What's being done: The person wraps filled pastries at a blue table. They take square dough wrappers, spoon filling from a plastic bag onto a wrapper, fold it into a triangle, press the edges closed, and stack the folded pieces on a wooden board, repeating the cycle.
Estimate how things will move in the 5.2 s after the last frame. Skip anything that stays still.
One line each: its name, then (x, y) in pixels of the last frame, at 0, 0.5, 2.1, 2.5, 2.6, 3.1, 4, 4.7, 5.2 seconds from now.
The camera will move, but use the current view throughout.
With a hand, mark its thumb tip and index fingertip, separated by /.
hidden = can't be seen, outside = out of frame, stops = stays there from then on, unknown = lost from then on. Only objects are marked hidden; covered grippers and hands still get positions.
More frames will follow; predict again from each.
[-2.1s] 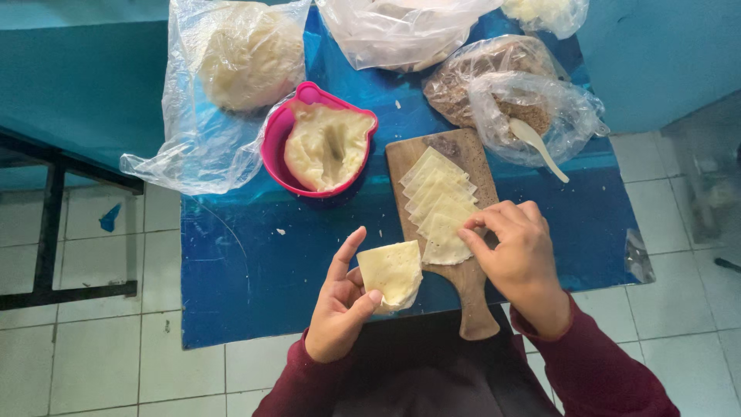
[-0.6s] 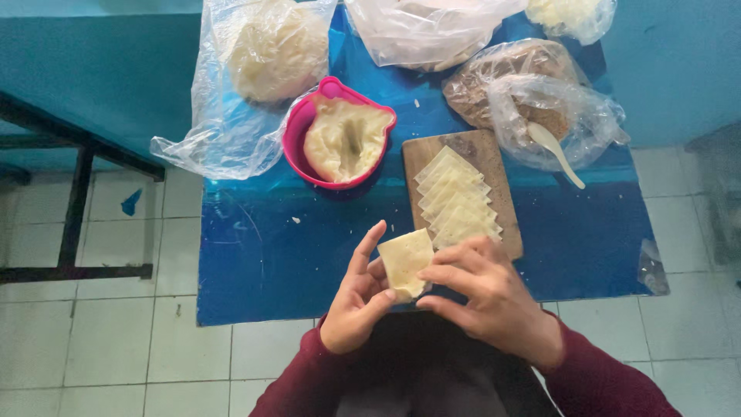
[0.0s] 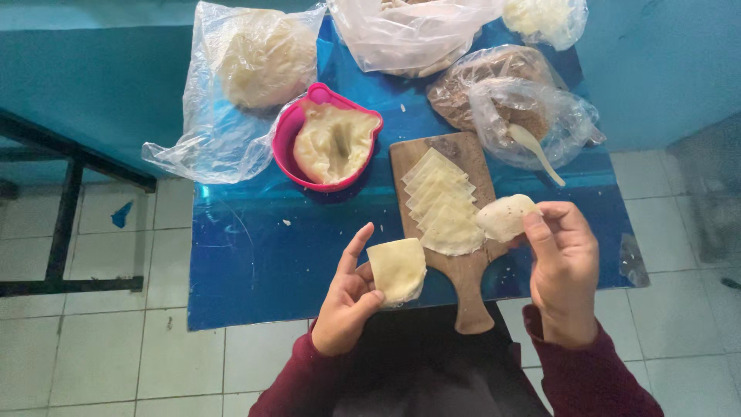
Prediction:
stack of square dough wrappers: (397, 271) (392, 268) (240, 121) (227, 140) stops
single thin dough wrapper: (507, 217) (454, 238) (460, 247) stops
left hand: (381, 298)/(368, 226) (378, 295)/(363, 226) (233, 116)/(195, 57) (556, 365)/(591, 331) (589, 372)/(629, 343) (612, 354)/(643, 329) (405, 286)/(406, 258) (403, 276)/(397, 243) (438, 251)/(428, 246)
right hand: (524, 218)/(523, 214) (459, 261)/(466, 246) unknown

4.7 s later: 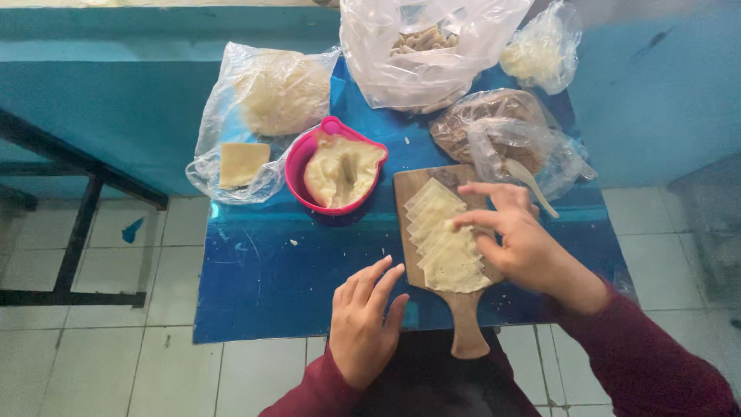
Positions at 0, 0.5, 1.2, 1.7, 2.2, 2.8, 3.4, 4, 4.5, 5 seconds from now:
left hand: (403, 300)/(398, 266) (437, 277)/(428, 271) (433, 280)/(426, 247) (425, 256)/(410, 214) (427, 254)/(408, 209) (427, 260)/(410, 214) (431, 261)/(414, 213) (430, 260)/(411, 213) (430, 257)/(412, 211) (431, 253)/(411, 209)
right hand: (477, 242)/(450, 230) (500, 262)/(466, 242) (489, 268)/(452, 254) (493, 262)/(468, 243) (482, 265)/(439, 250) (486, 217)/(447, 194) (482, 212)/(451, 188) (469, 194)/(433, 170) (472, 185)/(442, 161) (490, 225)/(457, 203)

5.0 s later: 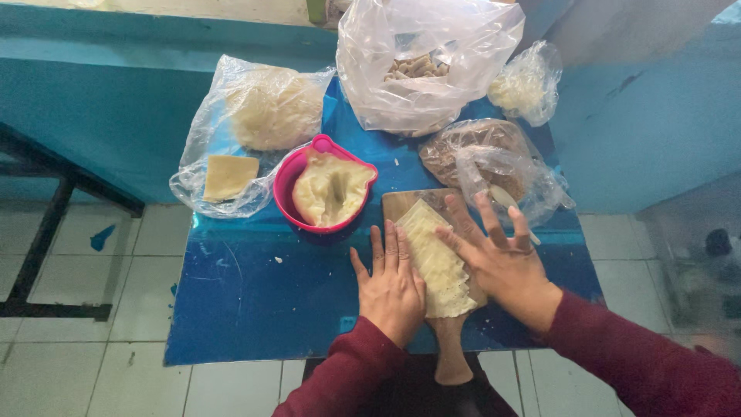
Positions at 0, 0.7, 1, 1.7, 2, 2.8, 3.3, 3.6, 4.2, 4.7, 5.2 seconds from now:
cream plastic spoon: (511, 208) (511, 208) (511, 208) (511, 208) (511, 208) (511, 208) (511, 208) (512, 210) (520, 191) (520, 188) (517, 230)
left hand: (415, 274)/(396, 229) (413, 273)/(396, 228) (414, 272)/(396, 227) (410, 271)/(394, 227) (409, 267)/(392, 226) (407, 268)/(390, 227) (415, 268)/(400, 239) (409, 301)/(396, 294) (414, 305)/(406, 297) (421, 305)/(412, 293) (418, 304)/(407, 281)
right hand: (473, 247)/(442, 224) (467, 231)/(444, 207) (483, 235)/(461, 217) (484, 278)/(458, 263) (463, 294)/(447, 273) (494, 271)/(468, 251) (461, 303)/(465, 284) (509, 244)/(524, 228) (523, 188)/(523, 183) (539, 179)/(531, 178) (553, 236)/(543, 233)

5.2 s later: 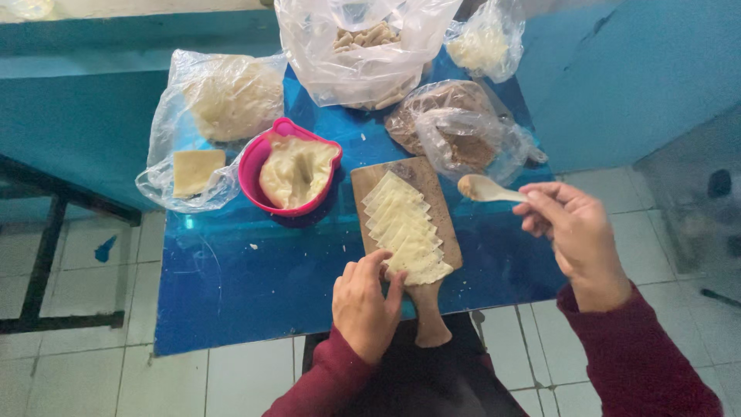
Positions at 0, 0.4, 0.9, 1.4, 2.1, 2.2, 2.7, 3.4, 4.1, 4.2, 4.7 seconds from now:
cream plastic spoon: (494, 191) (446, 257) (437, 268) (489, 161) (484, 177) stops
left hand: (402, 275)/(388, 254) (399, 276)/(388, 250) (399, 279)/(386, 247) (402, 278)/(392, 246) (402, 282)/(393, 245) (402, 282)/(393, 244) (404, 280)/(395, 241) (412, 274)/(410, 243) (411, 280)/(416, 261) (410, 282)/(416, 266) (403, 292)/(413, 272)
right hand: (532, 193)/(522, 191) (481, 259)/(473, 253) (490, 294)/(462, 278) (503, 191)/(513, 171) (465, 308)/(436, 258) (467, 307)/(439, 256) (465, 281)/(461, 267) (455, 278)/(451, 268) (428, 272)/(442, 249) (428, 272)/(440, 248) (435, 287)/(434, 272)

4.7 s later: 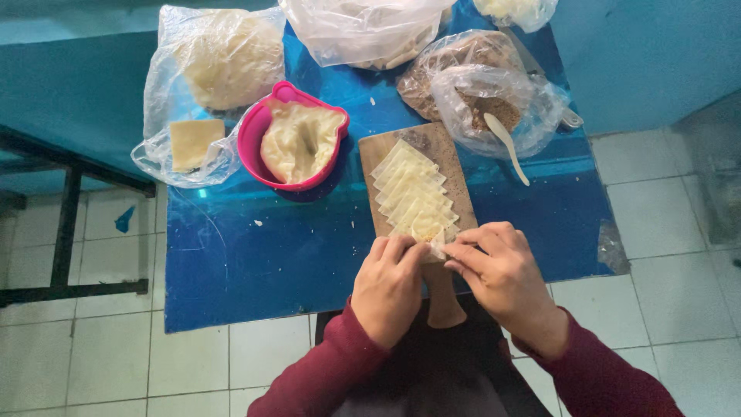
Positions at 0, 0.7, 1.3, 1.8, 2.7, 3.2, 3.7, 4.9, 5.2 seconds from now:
single thin dough wrapper: (434, 246) (430, 249) (429, 242) (430, 234) (431, 235) (426, 231) (428, 228) (418, 218) (420, 213)
left hand: (416, 268)/(426, 249) (414, 263)/(424, 246) (430, 267)/(424, 252) (423, 238)/(418, 234) (414, 249)/(418, 240) (411, 228)/(415, 223) (415, 238)/(417, 230) (399, 236)/(403, 226) (400, 231)/(407, 218)
right hand: (449, 264)/(448, 248) (444, 266)/(436, 246) (446, 251)/(440, 239) (438, 234)/(446, 235) (443, 246)/(437, 234) (438, 230)/(443, 224) (441, 235)/(438, 229) (426, 226)/(424, 217) (430, 218)/(422, 211)

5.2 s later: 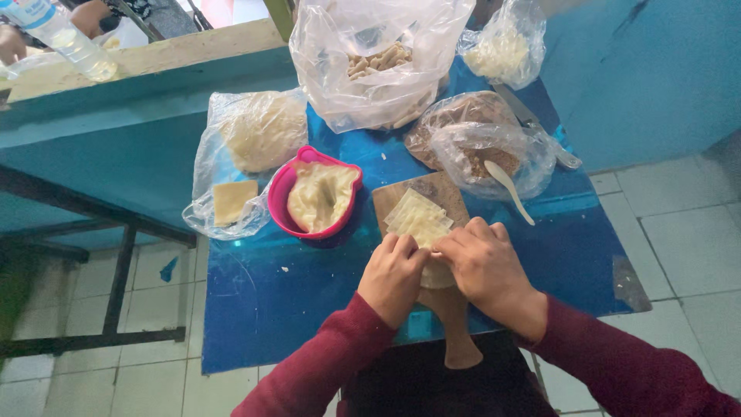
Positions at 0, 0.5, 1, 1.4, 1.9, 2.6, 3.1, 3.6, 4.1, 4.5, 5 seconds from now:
single thin dough wrapper: (434, 255) (431, 250) (411, 81) hidden hidden hidden hidden hidden hidden hidden hidden
cream plastic spoon: (509, 189) (509, 189) (509, 189) (509, 189) (512, 185) (512, 167) (526, 169) (500, 239) (464, 271) (475, 268) (523, 191)
left hand: (418, 273)/(423, 259) (417, 276)/(415, 256) (420, 266)/(410, 255) (405, 262)/(400, 253) (403, 270)/(401, 262) (423, 284)/(408, 278) (423, 281)/(409, 276) (427, 280)/(419, 274) (425, 283)/(414, 258) (428, 284)/(416, 258) (436, 278)/(429, 251)
right hand: (445, 259)/(437, 252) (442, 259)/(440, 246) (422, 91)/(426, 79) (498, 153)/(505, 141) (521, 215)/(530, 194) (536, 162)/(531, 165) (563, 167)/(554, 170) (543, 234)/(533, 235) (519, 295)/(497, 277) (533, 286)/(515, 277) (527, 214)/(538, 197)

